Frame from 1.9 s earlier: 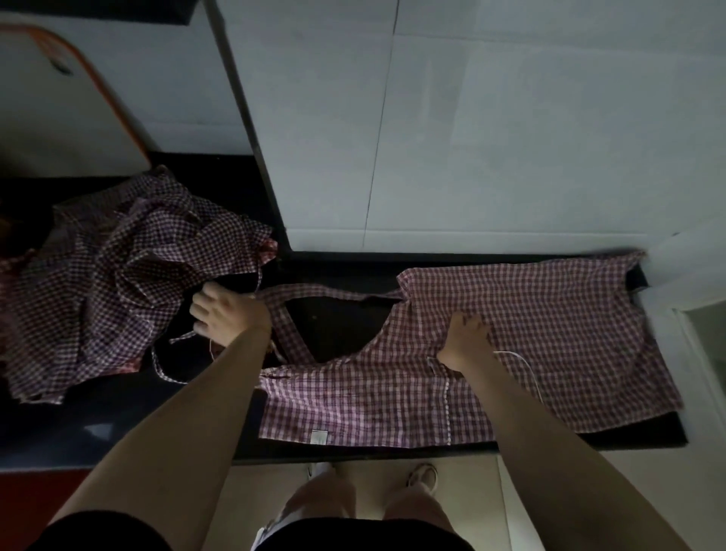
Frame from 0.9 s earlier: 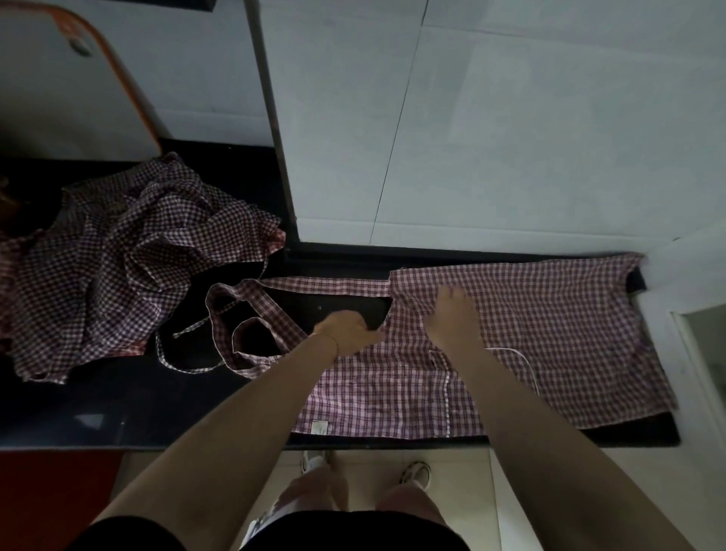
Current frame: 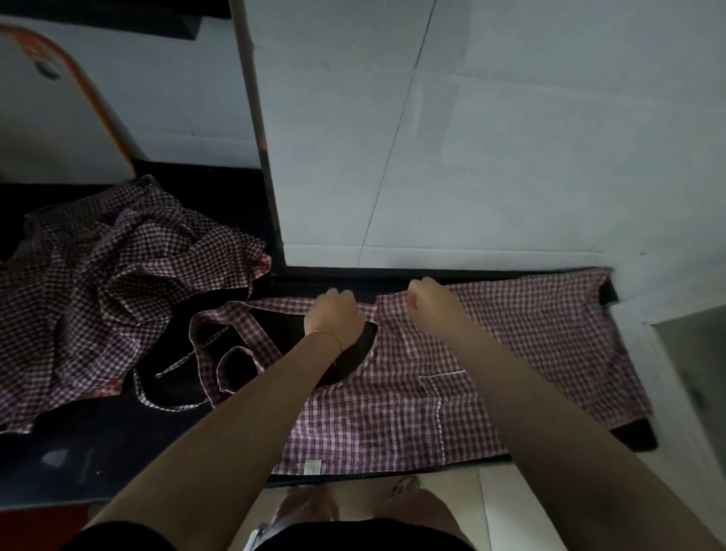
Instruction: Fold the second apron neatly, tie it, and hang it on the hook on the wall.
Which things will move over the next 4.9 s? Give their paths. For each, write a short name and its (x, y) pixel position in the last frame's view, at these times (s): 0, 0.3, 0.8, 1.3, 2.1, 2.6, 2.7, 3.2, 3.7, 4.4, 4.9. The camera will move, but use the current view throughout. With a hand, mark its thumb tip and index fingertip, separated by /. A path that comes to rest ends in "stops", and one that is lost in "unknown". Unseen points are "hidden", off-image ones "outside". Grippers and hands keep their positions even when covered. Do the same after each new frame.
left hand: (356, 306)/(349, 307) (381, 309)/(371, 284) (378, 298)/(371, 299) (393, 291)/(379, 304) (416, 331)/(403, 334) (427, 338)/(418, 352) (441, 339)/(420, 352) (433, 342)/(444, 336) (447, 339)/(452, 342) (425, 321)/(402, 325) (381, 296)/(377, 286)
right hand: (413, 301)/(414, 302) (418, 343)/(422, 306) (414, 300)/(402, 278) (409, 295)/(403, 295) (429, 319)/(429, 320) (445, 331)/(445, 325) (451, 331)/(449, 326) (455, 337)/(449, 327) (468, 331)/(464, 327) (486, 317)/(482, 321) (451, 314)/(444, 318)

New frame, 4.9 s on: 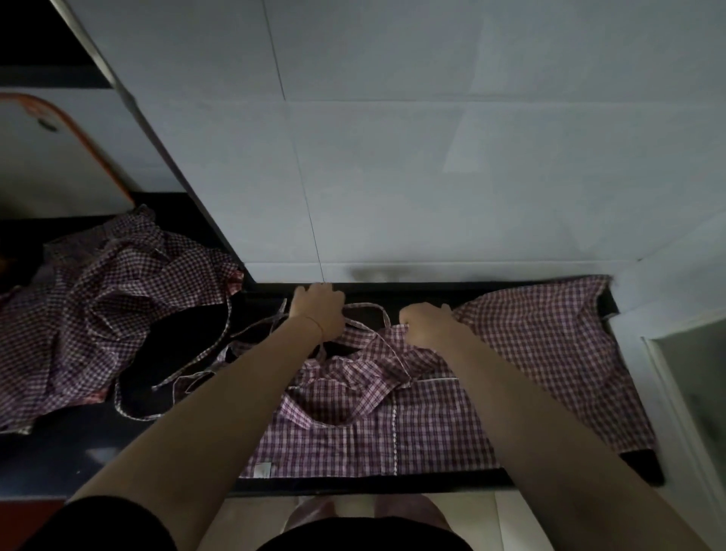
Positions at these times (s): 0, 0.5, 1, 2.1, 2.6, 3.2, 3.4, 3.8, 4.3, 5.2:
pink plaid apron: (416, 389) (411, 377) (415, 400) (420, 403) (412, 399) (413, 405) (413, 405) (413, 406) (410, 398) (415, 393)
left hand: (338, 311)/(338, 301) (343, 294)/(340, 275) (362, 354)/(360, 333) (354, 283)/(347, 287) (350, 350)/(358, 324) (355, 362)/(348, 334) (359, 361)/(364, 344) (356, 369)/(388, 338) (376, 377)/(399, 334) (385, 324)/(387, 304)
right hand: (413, 329)/(407, 333) (415, 295)/(409, 285) (448, 372)/(457, 390) (396, 327)/(404, 336) (394, 312)/(392, 316) (352, 314)/(360, 318) (369, 306)/(372, 305) (393, 291)/(395, 282) (520, 292)/(516, 287) (498, 318)/(495, 298)

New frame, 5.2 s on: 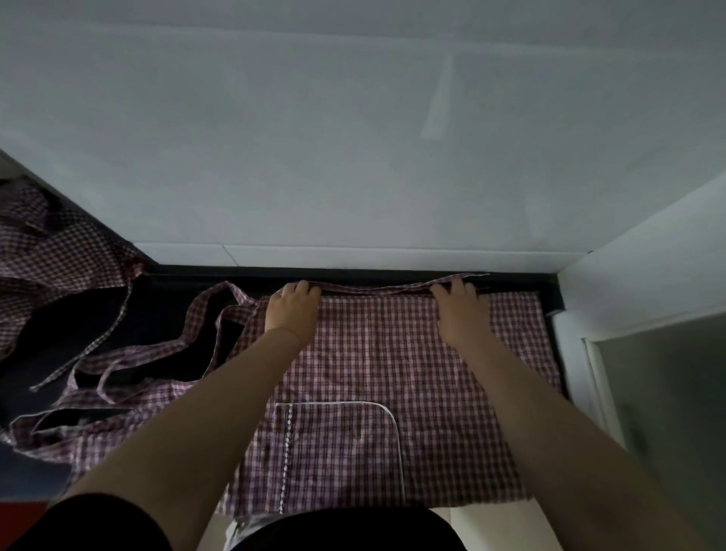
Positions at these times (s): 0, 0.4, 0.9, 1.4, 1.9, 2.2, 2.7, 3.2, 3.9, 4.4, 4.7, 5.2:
pink plaid apron: (335, 392) (340, 392) (347, 397) (348, 397) (347, 397) (343, 403) (321, 372) (301, 386) (315, 397) (331, 401) (317, 394) (318, 385)
left hand: (307, 315)/(314, 292) (330, 314)/(333, 298) (386, 317)/(388, 311) (368, 313)/(363, 311) (325, 306)/(328, 304) (292, 315)/(293, 315) (296, 342)/(299, 314) (294, 400)/(297, 376) (317, 427)/(301, 394) (310, 404)/(295, 378) (312, 405)/(289, 392) (392, 365)/(384, 325)
right hand: (434, 312)/(435, 289) (432, 307)/(429, 298) (388, 320)/(394, 306) (396, 316)/(394, 311) (441, 303)/(440, 308) (453, 314)/(462, 312) (458, 350)/(478, 330) (449, 411)/(466, 386) (467, 415)/(490, 391) (485, 416)/(501, 391) (503, 429)/(509, 407) (434, 367)/(439, 332)

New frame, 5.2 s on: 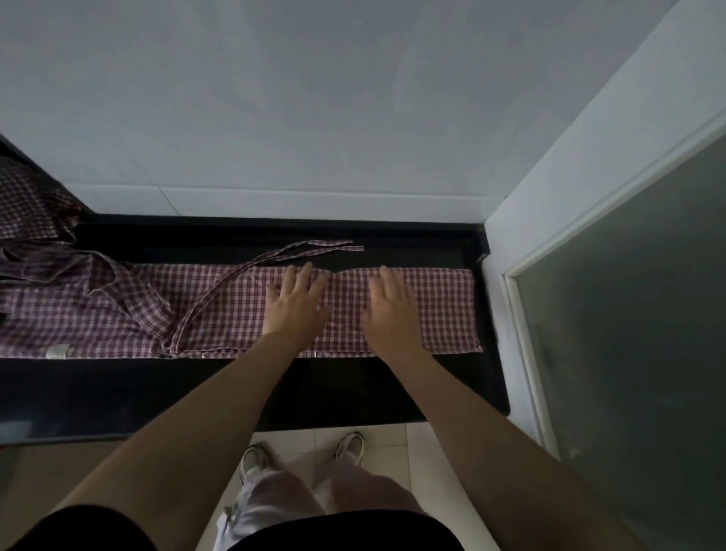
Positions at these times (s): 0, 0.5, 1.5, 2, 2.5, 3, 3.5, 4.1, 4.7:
pink plaid apron: (244, 310) (244, 310) (244, 310) (172, 311) (188, 311) (164, 311) (188, 310) (177, 315) (189, 313)
left hand: (331, 305)/(324, 269) (335, 311)/(331, 277) (188, 299)/(194, 309) (158, 352)/(190, 317) (169, 339)/(191, 313) (129, 323)/(99, 345) (147, 335)/(147, 317) (138, 325)/(130, 360) (69, 317)/(76, 303)
right hand: (369, 303)/(373, 272) (381, 295)/(392, 270) (308, 307)/(303, 317) (211, 274)/(211, 275) (333, 394)/(380, 393) (229, 343)/(250, 308) (228, 346)/(256, 302) (242, 349)/(266, 302) (209, 343)/(234, 307)

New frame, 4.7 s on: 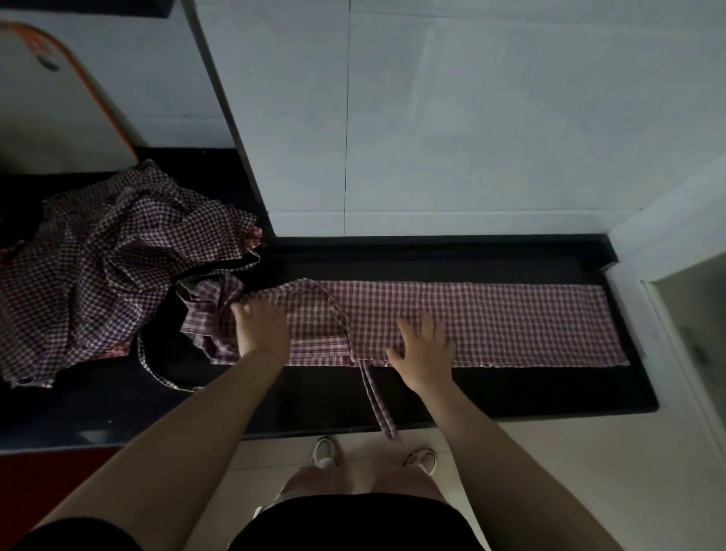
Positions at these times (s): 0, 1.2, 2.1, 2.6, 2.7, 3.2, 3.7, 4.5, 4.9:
pink plaid apron: (399, 323) (392, 325) (388, 328) (372, 330) (372, 331) (398, 333) (404, 331) (403, 331) (377, 331)
left hand: (275, 328)/(271, 316) (226, 333)/(194, 323) (221, 327)/(225, 346) (212, 314)/(216, 319) (198, 303)/(202, 312) (236, 314)/(235, 307) (209, 303)/(213, 307) (226, 356)/(210, 339) (177, 309)/(210, 337)
right hand: (387, 349)/(400, 317) (306, 348)/(311, 343) (258, 347)/(266, 355) (242, 326)/(233, 307) (238, 313)/(229, 290) (212, 310)/(217, 262) (241, 295)/(237, 299) (232, 298)/(238, 288) (233, 326)/(242, 323)

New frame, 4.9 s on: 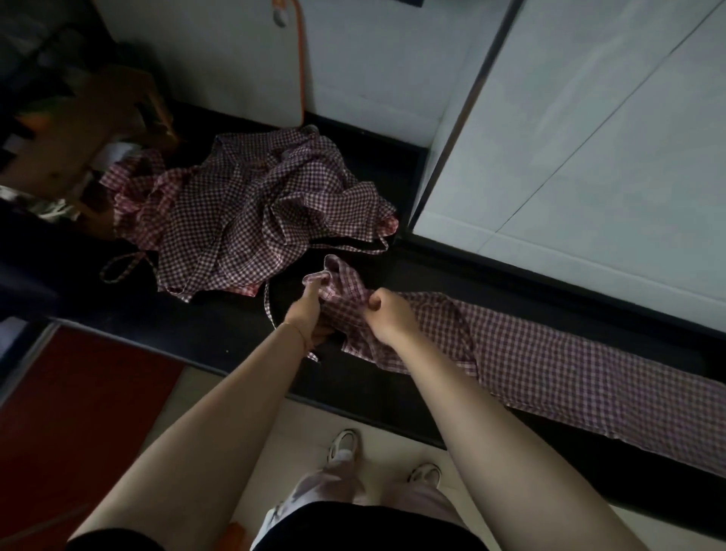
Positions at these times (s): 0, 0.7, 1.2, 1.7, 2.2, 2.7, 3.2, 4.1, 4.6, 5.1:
pink plaid apron: (505, 359) (514, 365) (563, 378) (579, 385) (571, 382) (584, 385) (581, 383) (558, 384) stops
left hand: (318, 273)/(327, 307) (369, 303)/(373, 314) (438, 299)/(442, 305) (455, 362)/(457, 327) (471, 356)/(472, 337) (517, 379)/(491, 378) (497, 370)/(486, 375) (494, 364)/(485, 324) (505, 371)/(493, 326) (551, 363)/(535, 326)
right hand: (361, 305)/(368, 306) (350, 338)/(362, 308) (445, 314)/(435, 308) (516, 360)/(510, 355) (571, 373)/(572, 370) (556, 365)/(567, 357) (556, 371)/(550, 376) (547, 375)/(547, 356) (504, 365)/(516, 340) (625, 399)/(629, 390)

